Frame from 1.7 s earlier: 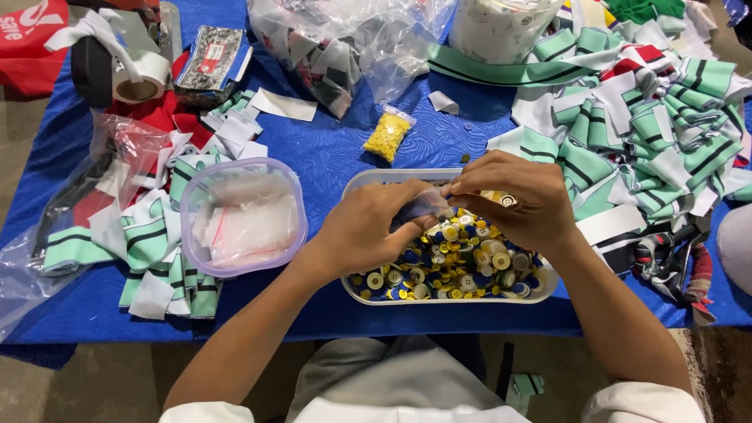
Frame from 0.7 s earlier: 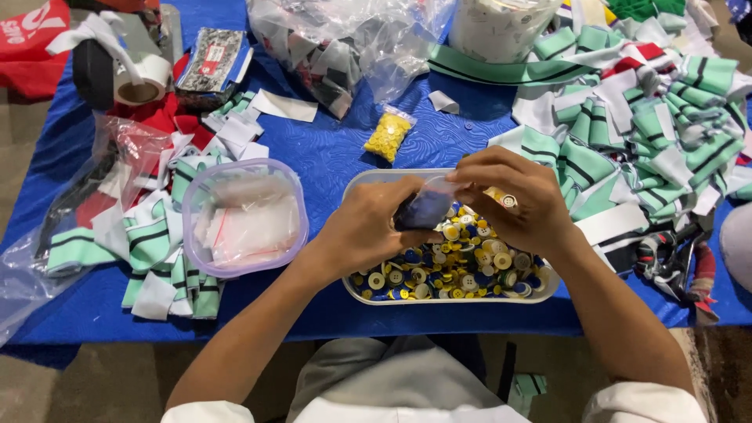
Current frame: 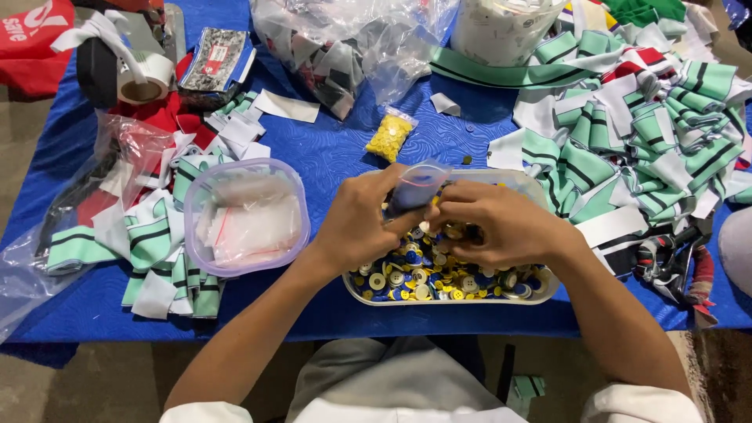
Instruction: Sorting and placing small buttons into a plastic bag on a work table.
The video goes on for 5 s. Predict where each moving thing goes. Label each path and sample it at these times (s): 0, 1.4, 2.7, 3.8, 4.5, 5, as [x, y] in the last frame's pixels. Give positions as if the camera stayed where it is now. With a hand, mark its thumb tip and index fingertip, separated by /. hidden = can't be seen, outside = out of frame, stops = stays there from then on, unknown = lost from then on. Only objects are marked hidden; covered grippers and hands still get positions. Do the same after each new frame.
small clear zip bag of blue buttons: [415, 192] [427, 205] [412, 192] [415, 199] [421, 207] [423, 206]
left hand: [435, 207]/[423, 186] [437, 229]/[430, 204] [430, 205]/[425, 168] [430, 213]/[424, 184] [436, 224]/[431, 204] [433, 226]/[442, 182]
right hand: [441, 245]/[437, 231] [466, 186]/[459, 184] [458, 202]/[433, 185] [455, 205]/[441, 201] [460, 201]/[446, 183] [479, 178]/[466, 170]

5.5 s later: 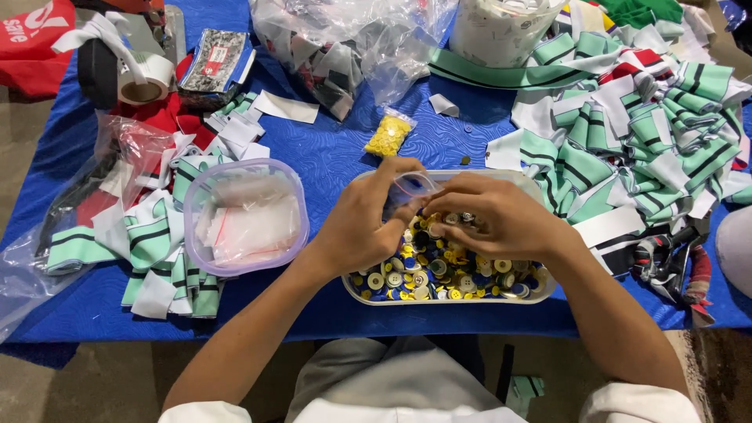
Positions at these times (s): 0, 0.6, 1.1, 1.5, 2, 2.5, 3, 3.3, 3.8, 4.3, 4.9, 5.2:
small clear zip bag of blue buttons: [408, 193] [410, 197] [414, 192] [412, 186] [414, 191] [413, 192] [407, 181] [410, 190] [419, 208] [421, 197] [413, 199] [413, 194]
left hand: [417, 204]/[429, 173] [437, 210]/[427, 192] [417, 220]/[430, 168] [424, 206]/[429, 160] [430, 205]/[432, 166] [429, 206]/[425, 182] [419, 192]/[422, 171] [426, 202]/[425, 175] [437, 229]/[431, 198] [432, 215]/[437, 176] [434, 212]/[425, 191] [433, 206]/[424, 193]
right hand: [441, 228]/[425, 215] [442, 232]/[426, 227] [444, 204]/[431, 200] [461, 187]/[435, 185] [480, 198]/[444, 179] [463, 201]/[433, 189] [455, 209]/[438, 204] [460, 201]/[444, 200] [459, 198]/[450, 186] [456, 186]/[447, 176] [448, 233]/[428, 227] [447, 209]/[429, 200]

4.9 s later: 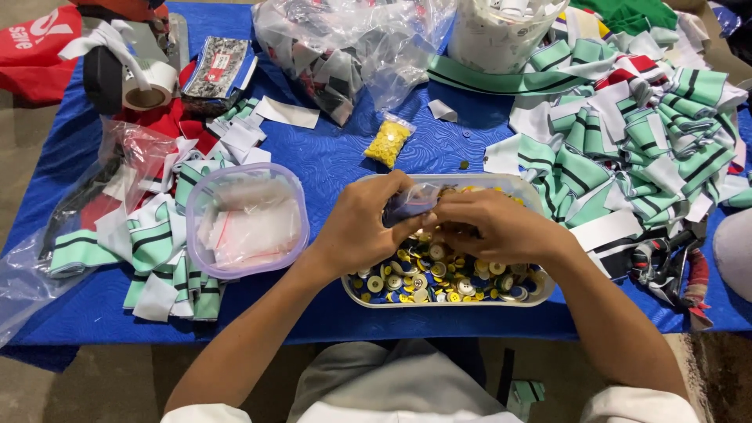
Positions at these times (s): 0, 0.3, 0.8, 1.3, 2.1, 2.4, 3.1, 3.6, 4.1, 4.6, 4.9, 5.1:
small clear zip bag of blue buttons: [410, 203] [410, 198] [416, 191] [411, 195] [407, 200] [407, 201] [414, 210] [403, 191] [411, 187] [412, 191] [408, 187] [407, 186]
left hand: [431, 216]/[422, 195] [430, 210]/[422, 197] [422, 201]/[424, 175] [430, 210]/[423, 189] [427, 207]/[424, 192] [428, 211]/[422, 193] [428, 231]/[424, 204] [423, 211]/[423, 164] [419, 211]/[419, 163] [423, 211]/[423, 168] [423, 207]/[424, 165] [423, 204]/[421, 161]
right hand: [445, 237]/[425, 231] [444, 213]/[427, 204] [451, 205]/[435, 195] [460, 198]/[439, 182] [447, 213]/[437, 210] [453, 213]/[444, 207] [451, 199]/[437, 194] [435, 257]/[421, 232] [453, 208]/[429, 197] [453, 202]/[430, 190] [448, 217]/[424, 191] [449, 216]/[425, 195]

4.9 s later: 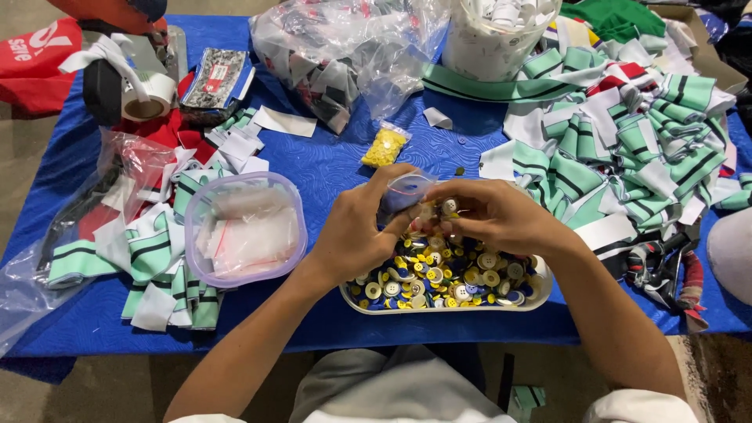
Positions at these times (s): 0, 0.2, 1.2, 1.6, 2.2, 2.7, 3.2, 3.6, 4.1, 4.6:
small clear zip bag of blue buttons: [404, 195] [403, 193] [408, 200] [405, 206] [413, 212] [412, 211] [418, 206] [419, 208] [408, 192] [407, 193]
left hand: [419, 215]/[420, 174] [419, 211]/[417, 169] [418, 215]/[424, 173] [428, 217]/[418, 197] [430, 223]/[412, 215] [426, 232]/[430, 194] [428, 230]/[429, 187] [426, 231]/[427, 202] [424, 213]/[420, 188] [421, 209]/[419, 189]
right hand: [445, 224]/[420, 199] [445, 222]/[421, 202] [442, 218]/[431, 208] [441, 219]/[433, 216] [443, 211]/[439, 197] [448, 208]/[444, 202] [449, 203]/[437, 190] [451, 201]/[445, 190] [434, 238]/[422, 227] [430, 244]/[416, 235]

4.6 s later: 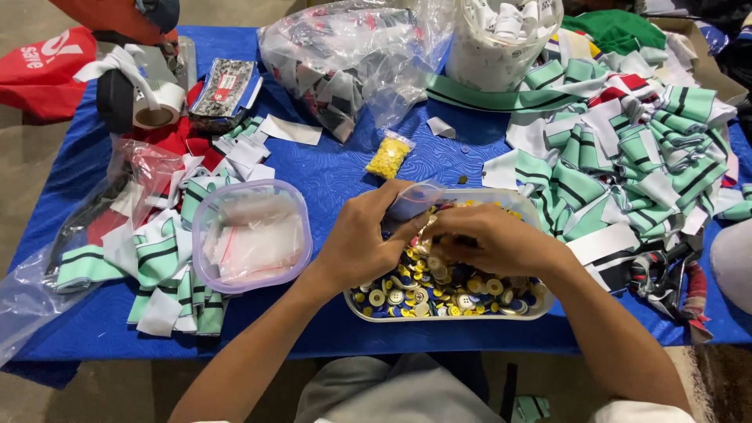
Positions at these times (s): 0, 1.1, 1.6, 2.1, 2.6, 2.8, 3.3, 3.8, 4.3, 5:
small clear zip bag of blue buttons: [414, 202] [414, 207] [415, 209] [424, 221] [424, 225] [422, 220] [418, 216] [417, 218] [424, 225] [409, 206]
left hand: [427, 217]/[425, 198] [423, 212]/[427, 195] [421, 218]/[426, 195] [436, 231]/[432, 206] [437, 231]/[434, 209] [434, 224]/[432, 207] [432, 218]/[430, 206] [432, 218]/[430, 208] [435, 226]/[433, 213] [425, 214]/[420, 197]
right hand: [435, 253]/[422, 243] [460, 217]/[430, 187] [460, 211]/[439, 192] [456, 215]/[445, 198] [458, 195]/[454, 184] [453, 206]/[445, 201] [453, 265]/[453, 252] [444, 256]/[438, 250] [454, 210]/[446, 207] [444, 227]/[429, 217]

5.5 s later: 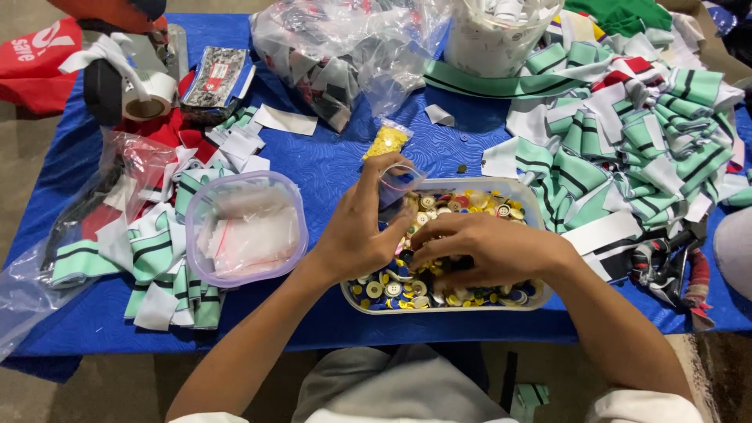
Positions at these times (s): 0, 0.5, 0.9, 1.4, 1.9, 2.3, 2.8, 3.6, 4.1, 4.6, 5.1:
small clear zip bag of blue buttons: [398, 186] [395, 178] [406, 194] [399, 189] [401, 190] [403, 199] [416, 216] [413, 205] [402, 198] [396, 205] [401, 205]
left hand: [407, 207]/[409, 161] [417, 203]/[412, 144] [424, 211]/[424, 186] [416, 202]/[418, 167] [415, 203]/[417, 166] [423, 210]/[416, 182] [429, 229]/[432, 198] [427, 225]/[425, 197] [423, 214]/[417, 181] [422, 213]/[411, 203] [416, 215]/[419, 200]
right hand: [433, 287]/[408, 267] [449, 213]/[428, 209] [455, 216]/[425, 205] [445, 224]/[419, 205] [447, 226]/[425, 205] [448, 215]/[435, 203] [451, 207]/[439, 195] [446, 209]/[435, 201] [434, 266]/[418, 242] [454, 215]/[430, 211] [457, 212]/[430, 202]

